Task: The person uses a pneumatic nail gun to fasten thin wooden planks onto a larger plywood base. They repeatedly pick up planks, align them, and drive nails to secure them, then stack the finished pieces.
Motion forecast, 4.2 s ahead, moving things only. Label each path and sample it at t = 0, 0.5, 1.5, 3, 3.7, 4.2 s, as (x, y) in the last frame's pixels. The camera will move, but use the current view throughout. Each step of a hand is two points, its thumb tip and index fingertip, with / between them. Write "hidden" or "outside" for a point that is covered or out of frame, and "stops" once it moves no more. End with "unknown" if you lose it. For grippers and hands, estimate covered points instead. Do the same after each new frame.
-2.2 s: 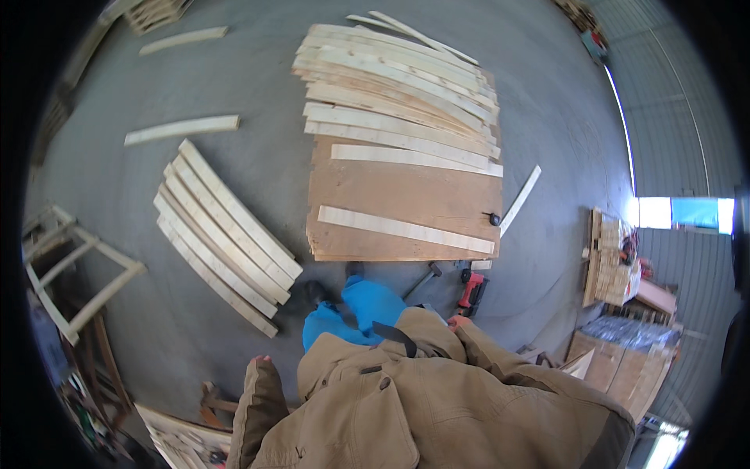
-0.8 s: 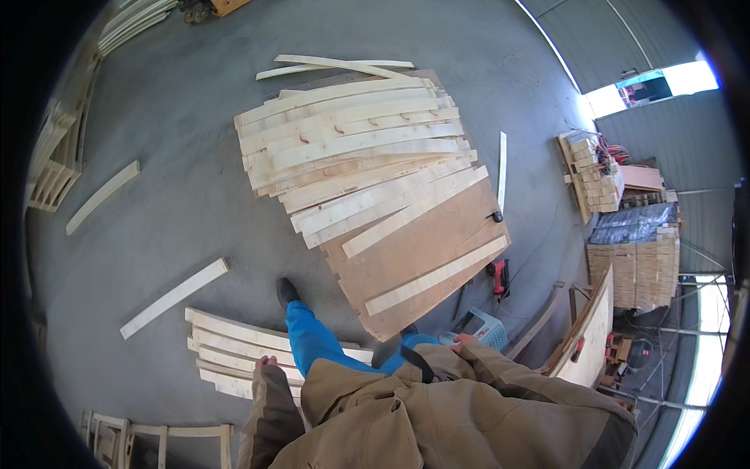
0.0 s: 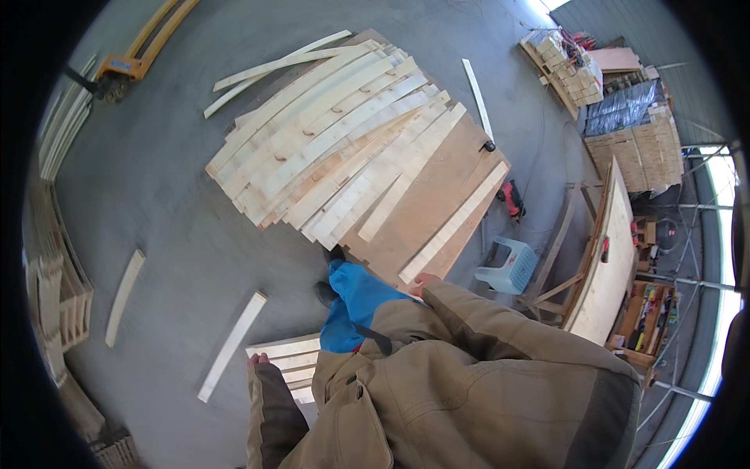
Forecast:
bundle of knotty pale planks: (325, 132) (325, 132) (325, 132) (333, 143) (380, 160) (417, 195)
left hand: (259, 351)/(254, 353) (232, 305)/(221, 303) (277, 155)/(266, 132) (310, 156)/(308, 141) (344, 189)/(346, 179) (390, 217)/(388, 196)
right hand: (409, 292)/(416, 280) (366, 256)/(376, 252) (325, 169)/(334, 178) (336, 153)/(334, 160) (376, 186)/(377, 190) (409, 221)/(416, 225)

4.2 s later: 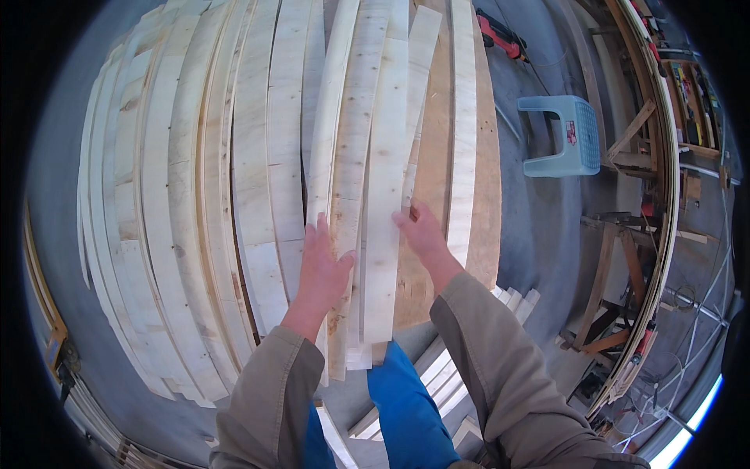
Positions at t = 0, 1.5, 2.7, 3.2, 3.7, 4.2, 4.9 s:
bundle of knotty pale planks: (363, 170) (367, 185) (367, 185) (367, 185) (367, 185) hidden hidden
bundle of yellowish thin planks: (193, 193) (193, 193) (191, 255) (199, 251) (235, 247) (339, 202) (323, 195)
left hand: (353, 255)/(320, 217) (194, 335)/(161, 317) (182, 329)/(181, 311) (205, 326)/(186, 291) (250, 372)/(246, 335) (323, 346)/(325, 309) (327, 288)/(308, 263)
right hand: (390, 213)/(404, 200) (255, 263)/(284, 226) (209, 263)/(234, 250) (205, 266)/(225, 254) (263, 294)/(274, 275) (363, 258)/(377, 241) (385, 268)/(407, 235)

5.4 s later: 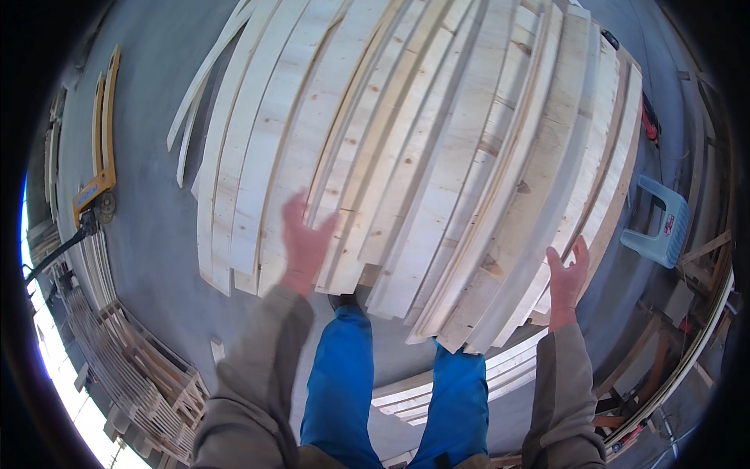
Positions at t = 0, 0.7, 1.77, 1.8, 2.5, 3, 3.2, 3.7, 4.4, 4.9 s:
large bundle of whitish thin planks: (264, 135) (277, 163) (288, 171) (290, 169) (292, 176) (307, 178) (322, 170) (369, 187) (468, 192) (528, 189)
left hand: (335, 218)/(304, 191) (225, 175)/(214, 174) (238, 186)/(237, 178) (238, 187)/(238, 178) (234, 190)/(240, 178) (264, 213)/(256, 192) (280, 214)/(265, 193) (343, 258)/(321, 209) (465, 335)/(437, 275) (507, 272)/(500, 223)
right hand: (550, 250)/(578, 236) (304, 183)/(332, 169) (308, 164)/(310, 163) (308, 165)/(311, 163) (303, 171)/(310, 164) (313, 185)/(323, 170) (315, 185)/(325, 169) (381, 198)/(379, 189) (511, 272)/(504, 248) (541, 247)/(565, 230)

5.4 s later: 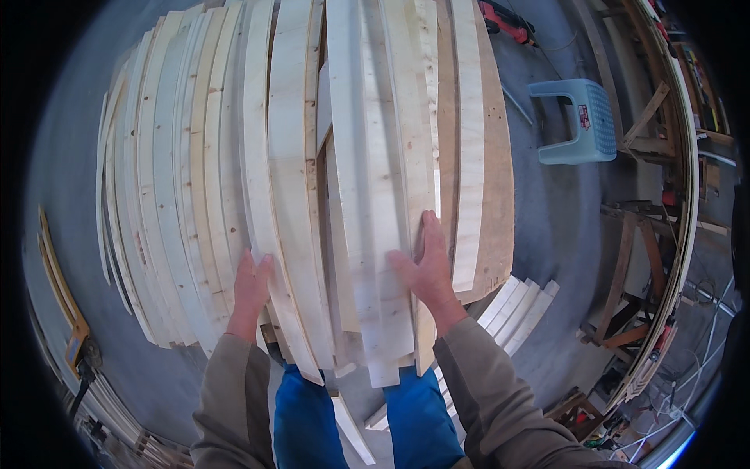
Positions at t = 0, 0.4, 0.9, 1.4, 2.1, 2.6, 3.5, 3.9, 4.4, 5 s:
large bundle of whitish thin planks: (346, 188) (336, 195) (339, 188) (340, 185) (326, 152) stops
left hand: (265, 254)/(250, 247) (300, 285)/(295, 282) (326, 297)/(319, 296) (280, 264)/(273, 261) (259, 417)/(250, 405) (293, 423)/(283, 409) (313, 448)/(302, 436) (407, 394)/(382, 368) (456, 285)/(438, 278) (500, 269)/(482, 275)
right hand: (392, 253)/(426, 214) (392, 254)/(428, 214) (373, 266)/(411, 214) (377, 256)/(422, 222) (437, 341)/(449, 314) (472, 431)/(486, 414) (501, 423)/(503, 409) (526, 410)/(526, 402) (549, 411)/(544, 407) (658, 255)/(649, 250)

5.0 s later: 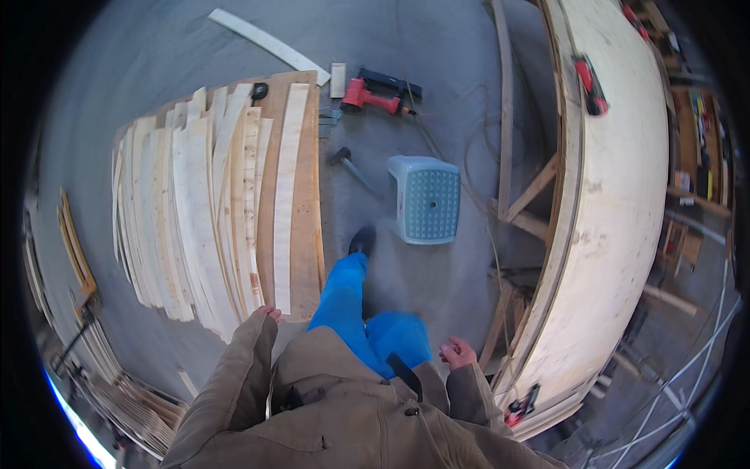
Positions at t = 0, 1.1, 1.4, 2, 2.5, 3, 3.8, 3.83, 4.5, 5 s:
left hand: (277, 310)/(276, 309) (321, 314)/(317, 310) (305, 316)/(304, 312) (327, 264)/(325, 262) (312, 199)/(310, 198) (255, 218)/(247, 217) (274, 240)/(267, 239) (272, 238)/(264, 237) (320, 195)/(299, 186) (325, 198)/(305, 191)
right hand: (442, 348)/(448, 339) (454, 242)/(455, 224) (371, 219)/(368, 197) (315, 188)/(309, 180) (320, 170)/(314, 164) (286, 173)/(272, 167) (307, 154)/(288, 144) (302, 153)/(283, 144) (295, 166)/(280, 161) (298, 170)/(280, 166)

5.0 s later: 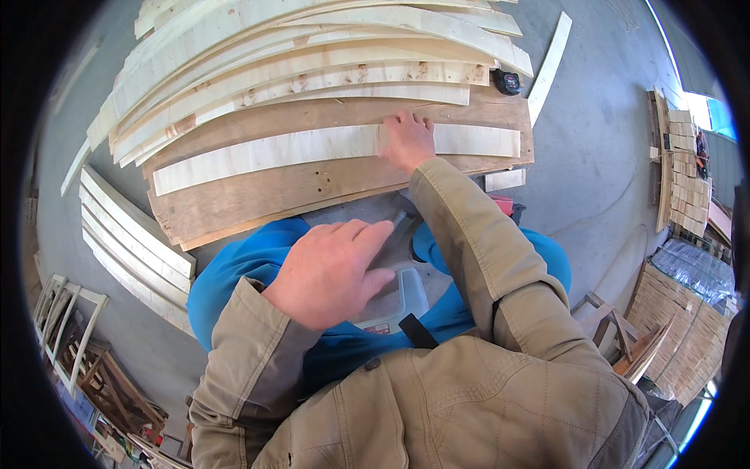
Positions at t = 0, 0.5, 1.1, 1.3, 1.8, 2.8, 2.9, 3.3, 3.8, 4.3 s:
single thin pale wooden plank: (334, 143) (334, 159) (329, 176) (329, 177) (317, 178) (347, 173) (349, 172) (341, 175) (334, 178) (333, 177)
left hand: (383, 278)/(388, 228) (364, 267)/(363, 226) (362, 278)/(361, 236) (372, 285)/(373, 247) (380, 280)/(376, 251) (370, 282)/(374, 241) (370, 281)/(375, 240) (374, 280)/(375, 240) (381, 290)/(385, 252) (381, 293)/(385, 257)
right hand: (384, 154)/(387, 122) (385, 160)/(389, 142) (389, 184)/(386, 159) (388, 187)/(385, 160) (389, 189)/(387, 158) (388, 178)/(386, 166) (389, 180)/(386, 168) (397, 184)/(396, 166) (397, 186)/(402, 165) (331, 204)/(329, 183)

